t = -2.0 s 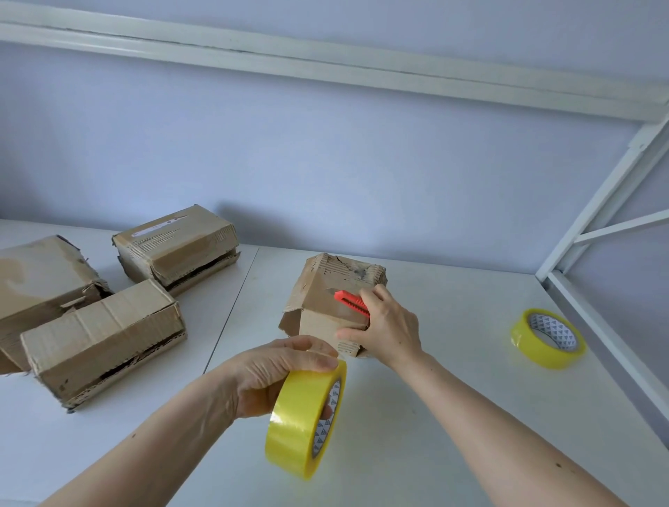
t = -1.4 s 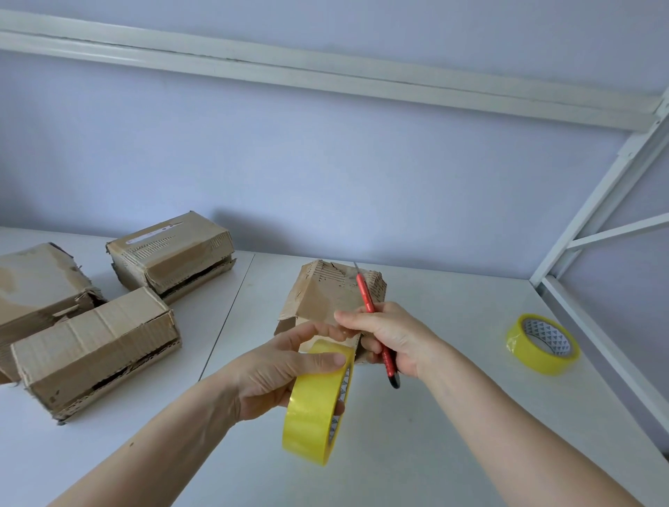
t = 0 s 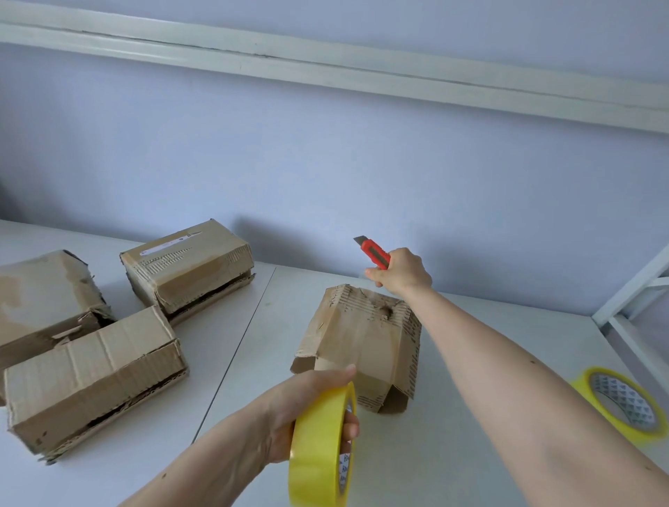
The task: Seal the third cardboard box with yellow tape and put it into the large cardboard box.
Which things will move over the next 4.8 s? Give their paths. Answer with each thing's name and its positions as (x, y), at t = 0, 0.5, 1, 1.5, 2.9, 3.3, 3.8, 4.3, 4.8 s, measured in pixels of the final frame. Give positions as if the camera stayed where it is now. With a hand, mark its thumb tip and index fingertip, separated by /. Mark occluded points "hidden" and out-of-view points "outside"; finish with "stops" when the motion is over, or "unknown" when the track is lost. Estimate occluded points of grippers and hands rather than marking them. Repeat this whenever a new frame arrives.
yellow tape roll: (322, 447) (321, 441) (323, 442) (324, 464) (308, 472) (298, 499) (305, 473) (333, 458) (347, 479)
red utility knife: (377, 254) (381, 259) (362, 247) (349, 306) (354, 336) (344, 342) (372, 330) (410, 320) (408, 243)
left hand: (362, 377)/(356, 411) (356, 367)/(355, 411) (358, 360)/(355, 404) (348, 383)/(354, 411) (360, 441)/(346, 398) (342, 469)/(339, 415) (351, 460)/(346, 396) (387, 422)/(371, 388) (383, 417)/(373, 396)
right hand: (367, 270)/(381, 271) (362, 270)/(389, 272) (353, 248)/(372, 267) (340, 303)/(360, 303) (326, 357)/(351, 327) (321, 378)/(345, 325) (340, 325)/(355, 352) (369, 318)/(380, 325) (397, 246)/(400, 256)

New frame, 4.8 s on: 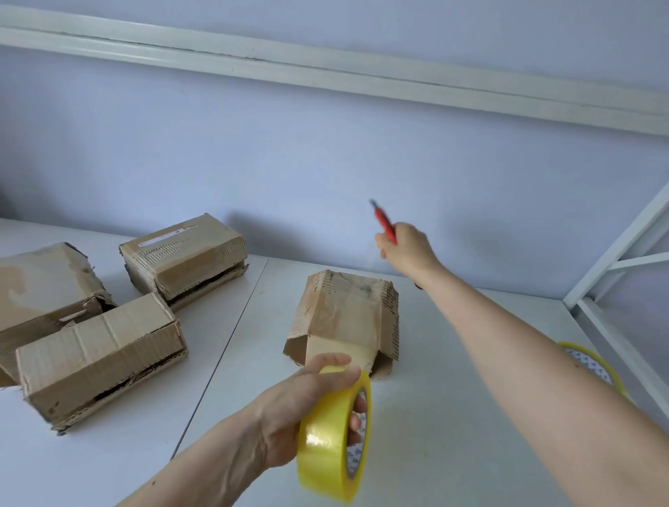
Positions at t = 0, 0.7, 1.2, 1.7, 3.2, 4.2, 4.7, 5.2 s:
yellow tape roll: (334, 432) (337, 411) (337, 413) (334, 410) (324, 402) (335, 376) (341, 350) (338, 345)
red utility knife: (390, 231) (359, 249) (346, 254) (441, 392) hidden (429, 372) stops
small worn cardboard box: (344, 322) (344, 322) (344, 322) (344, 322) (339, 310) (350, 279) (350, 275) (349, 272)
left hand: (365, 377)/(358, 364) (361, 353)/(358, 372) (361, 355)/(359, 373) (358, 350)/(358, 375) (346, 343)/(352, 363) (355, 324)/(343, 318) (369, 324)/(355, 293) (358, 315)/(334, 288)
right hand: (380, 234)/(383, 244) (344, 265)/(369, 263) (349, 265)/(354, 272) (406, 319)/(424, 335) (364, 266)/(356, 286) (331, 238)/(366, 267) (328, 261)/(357, 234) (333, 271)/(352, 228)

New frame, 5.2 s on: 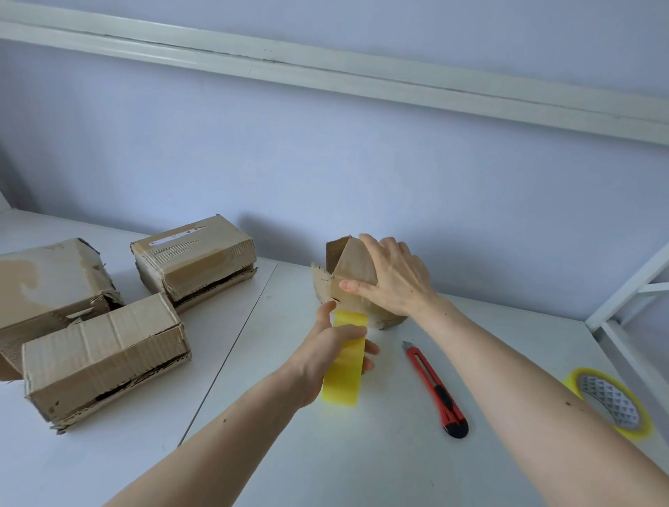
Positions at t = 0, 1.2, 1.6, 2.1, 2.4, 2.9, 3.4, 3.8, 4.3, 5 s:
yellow tape roll: (344, 359) (329, 430) (327, 432) (329, 430) (325, 428) (336, 426) (340, 421) (336, 406) (332, 396) (345, 386)
small worn cardboard box: (359, 282) (370, 308) (354, 329) (359, 347) (361, 343) (364, 335) (363, 336) (354, 325) (362, 306) (362, 326)
left hand: (365, 329)/(342, 298) (364, 382)/(364, 374) (365, 369)/(368, 386) (366, 402)/(366, 399) (361, 373)/(358, 394) (362, 362)/(364, 379) (364, 358)/(368, 370) (373, 369)/(365, 362) (366, 346)/(357, 331) (381, 358)/(367, 330)
right hand: (342, 281)/(364, 237) (363, 244)/(365, 272) (327, 333)/(337, 272) (366, 365)/(366, 296) (373, 360)/(371, 299) (384, 325)/(372, 305) (329, 295)/(367, 326) (328, 283)/(374, 303) (341, 258)/(378, 281) (330, 270)/(349, 259)

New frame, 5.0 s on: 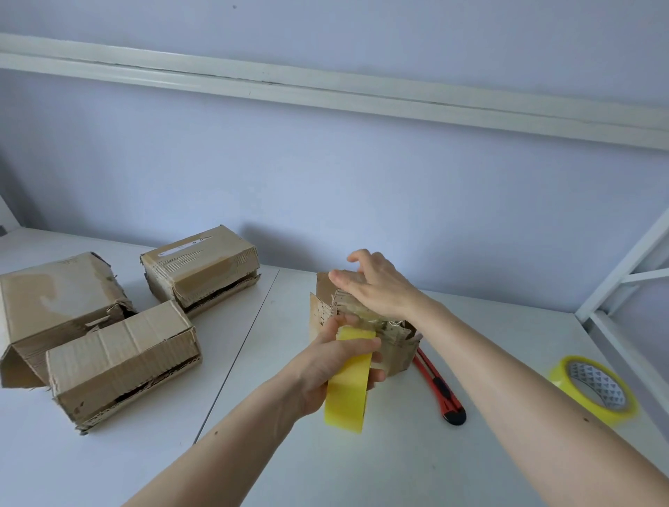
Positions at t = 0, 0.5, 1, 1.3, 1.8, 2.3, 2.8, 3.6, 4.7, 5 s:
yellow tape roll: (349, 378) (343, 399) (341, 384) (337, 384) (337, 389) (334, 390) (334, 390) (326, 393) (317, 382) (322, 374)
red utility knife: (437, 383) (437, 383) (437, 383) (433, 373) (393, 352) (404, 368) (429, 426) stops
small worn cardboard box: (363, 323) (362, 322) (368, 316) (368, 316) (368, 316) (368, 316) (368, 316) (361, 315) (367, 308) (367, 308)
left hand: (381, 350)/(367, 326) (373, 361)/(361, 353) (368, 345)/(357, 319) (368, 348)/(361, 320) (370, 363)/(359, 322) (366, 363)/(358, 317) (367, 365)/(352, 343) (353, 352)/(351, 343) (347, 386)/(350, 337) (345, 390)/(353, 330)
right hand: (331, 272)/(347, 262) (336, 297)/(349, 273) (438, 297)/(450, 323) (430, 377)/(446, 388) (411, 358)/(386, 322) (427, 375)/(416, 366) (363, 300)/(378, 285) (344, 305)/(353, 271) (332, 332)/(349, 310) (326, 332)/(357, 304)

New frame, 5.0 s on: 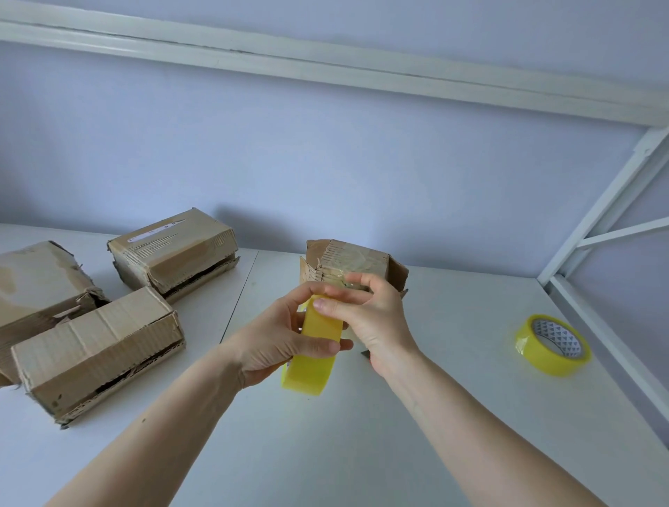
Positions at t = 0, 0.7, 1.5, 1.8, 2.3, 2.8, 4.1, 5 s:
yellow tape roll: (313, 345) (321, 346) (358, 371) (372, 374) (386, 376) (395, 360) (446, 327) (452, 319)
small worn cardboard box: (352, 277) (352, 277) (352, 277) (352, 277) (352, 277) (352, 277) (352, 277) (350, 315)
left hand: (337, 357)/(341, 301) (352, 360)/(349, 295) (391, 341)/(386, 318) (411, 347)/(403, 321) (428, 357)/(410, 332) (427, 349)/(412, 324) (357, 286)/(339, 237) (351, 325)/(332, 267)
right hand: (314, 304)/(343, 276) (345, 299)/(376, 268) (373, 296)/(413, 254) (397, 302)/(399, 301) (417, 298)/(427, 302) (411, 313)/(408, 296) (446, 289)/(448, 295) (341, 245)/(350, 278)

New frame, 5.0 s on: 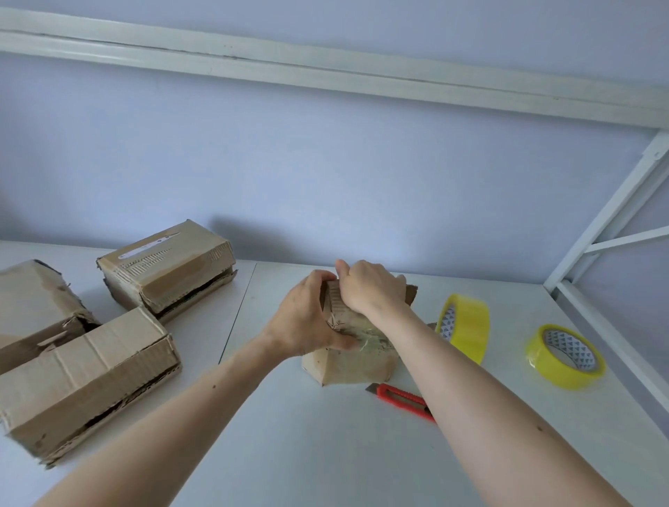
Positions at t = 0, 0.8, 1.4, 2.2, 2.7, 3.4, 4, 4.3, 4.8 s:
small worn cardboard box: (355, 332) (357, 334) (324, 367) (328, 368) (328, 370) (338, 332) (340, 334) (343, 335) (346, 339)
left hand: (357, 344)/(336, 281) (354, 342)/(334, 282) (300, 301)/(298, 314) (292, 300)/(293, 321) (294, 300)/(293, 320) (276, 282)/(290, 287) (301, 295)/(321, 308) (302, 300)/(308, 311) (306, 301)/(311, 311)
right hand: (344, 258)/(354, 292) (346, 271)/(354, 278) (319, 295)/(330, 308) (310, 320)/(324, 294) (305, 344)/(315, 312) (322, 266)/(348, 311) (308, 283)/(332, 300) (314, 289)/(331, 290) (313, 313)/(330, 300)

